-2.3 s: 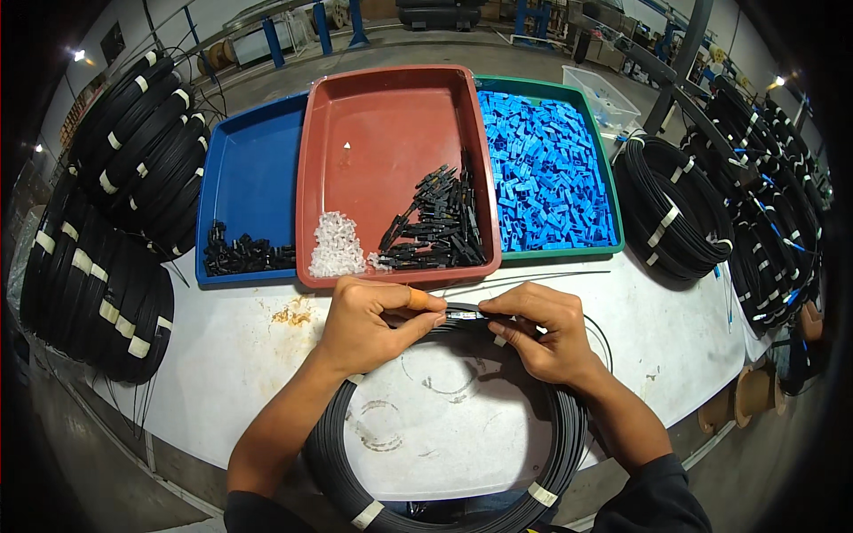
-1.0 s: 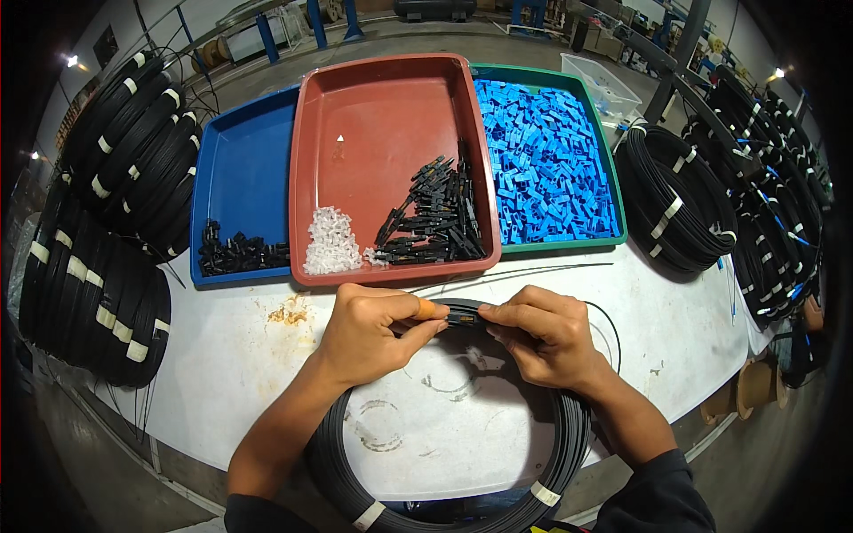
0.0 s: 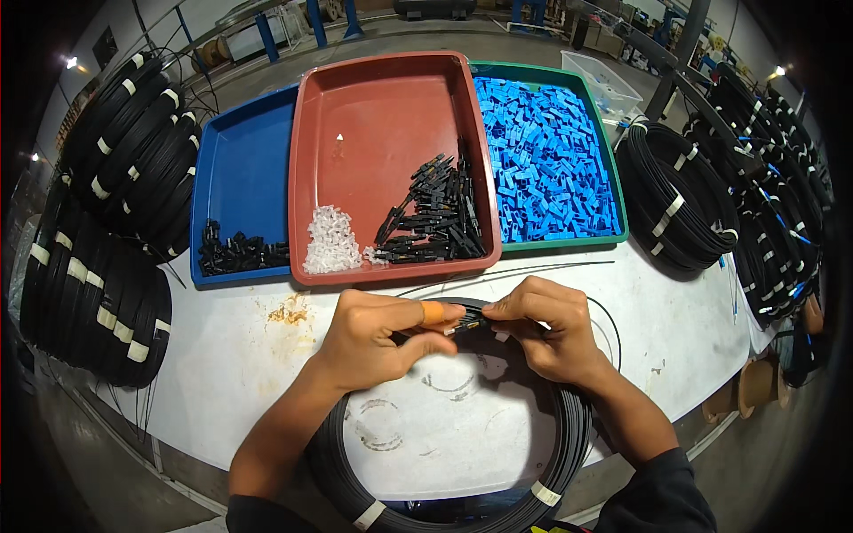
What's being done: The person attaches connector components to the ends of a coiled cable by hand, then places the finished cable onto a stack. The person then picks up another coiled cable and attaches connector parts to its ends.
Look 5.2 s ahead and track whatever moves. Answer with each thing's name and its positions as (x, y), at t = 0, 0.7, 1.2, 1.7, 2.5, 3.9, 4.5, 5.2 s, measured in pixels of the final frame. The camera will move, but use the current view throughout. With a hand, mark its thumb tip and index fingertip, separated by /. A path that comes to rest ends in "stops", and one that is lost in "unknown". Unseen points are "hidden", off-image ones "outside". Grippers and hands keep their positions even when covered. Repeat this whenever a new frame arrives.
coiled black cable: (449, 425) (449, 426) (449, 424) (449, 423) (464, 424) (487, 375) (463, 420) (446, 430)
black connector body: (467, 321) (462, 347) (464, 351) (466, 351) (442, 355) (451, 351) (459, 326) (465, 329)
blue connector housing: hidden hidden hidden hidden hidden hidden (478, 239) (437, 330)
left hand: (450, 342)/(458, 307) (443, 384)/(452, 343) (447, 385)/(454, 349) (452, 385)/(452, 354) (436, 401)/(432, 345) (534, 170)/(539, 170) (476, 249)/(466, 231) (449, 342)/(449, 321)
right hand: (504, 326)/(486, 313) (490, 347)/(479, 332) (493, 351)/(480, 337) (499, 348)/(482, 336) (485, 356)/(468, 338) (471, 356)/(467, 342) (486, 338)/(476, 319) (494, 337)/(475, 321)

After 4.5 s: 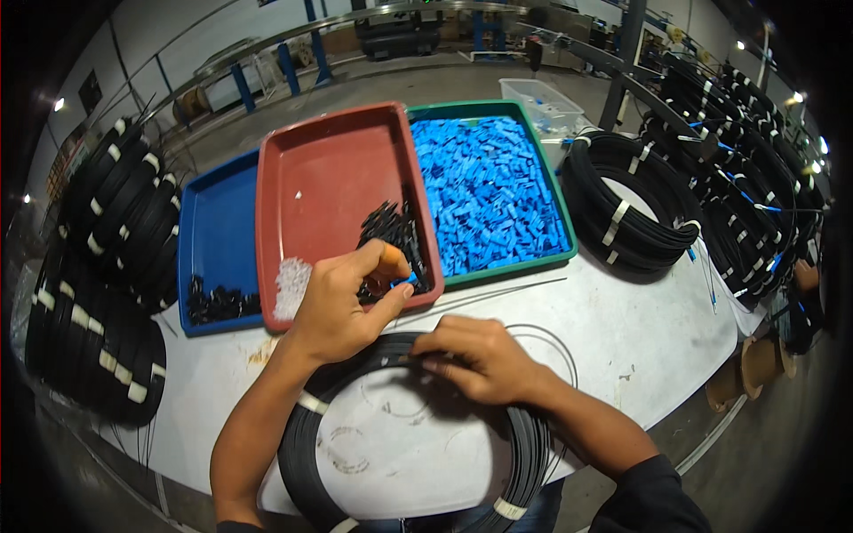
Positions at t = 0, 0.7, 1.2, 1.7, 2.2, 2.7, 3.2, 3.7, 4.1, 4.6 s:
coiled black cable: (416, 442) (402, 452) stops
black connector body: (404, 358) (412, 360) (404, 361) (407, 369) (405, 364) (403, 362) (413, 352) (417, 346) stops
blue connector housing: (409, 280) (384, 363) (380, 360) (384, 369) (381, 361) (382, 358) (373, 342) (380, 350) (388, 357) (393, 353)
left hand: (408, 289)/(398, 273) (396, 373)/(394, 355) (396, 370)/(391, 347) (397, 374)/(394, 356) (396, 371)/(392, 348) (398, 374)/(391, 345) (380, 349)/(371, 330) (387, 359)/(381, 341) (394, 369)/(390, 348) (400, 370)/(391, 331)
right hand: (431, 367)/(419, 351) (440, 366)/(418, 353) (442, 381)/(410, 362) (448, 383)/(408, 370) (443, 384)/(406, 365) (446, 381)/(409, 361) (440, 358)/(426, 339) (441, 349)/(438, 334) (435, 358)/(435, 339) (428, 369)/(440, 342)

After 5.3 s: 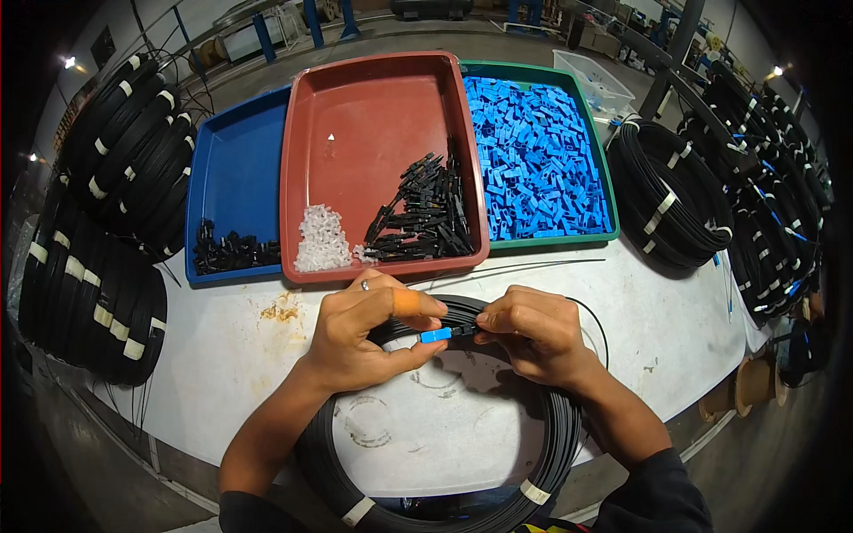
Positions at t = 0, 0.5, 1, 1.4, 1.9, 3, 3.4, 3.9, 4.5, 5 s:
left hand: (439, 340)/(442, 309) (440, 355)/(447, 319) (441, 354)/(452, 319) (439, 348)/(440, 315) (431, 353)/(422, 348) (443, 342)/(446, 321) (447, 349)/(443, 342) (449, 351)/(444, 342) (444, 353)/(442, 345) (444, 354)/(441, 350)
right hand: (484, 336)/(487, 328) (494, 346)/(482, 336) (488, 349)/(475, 336) (494, 342)/(481, 331) (495, 344)/(481, 335) (487, 339)/(483, 329) (477, 342)/(476, 328) (486, 341)/(477, 324) (488, 344)/(473, 323) (482, 345)/(469, 324)

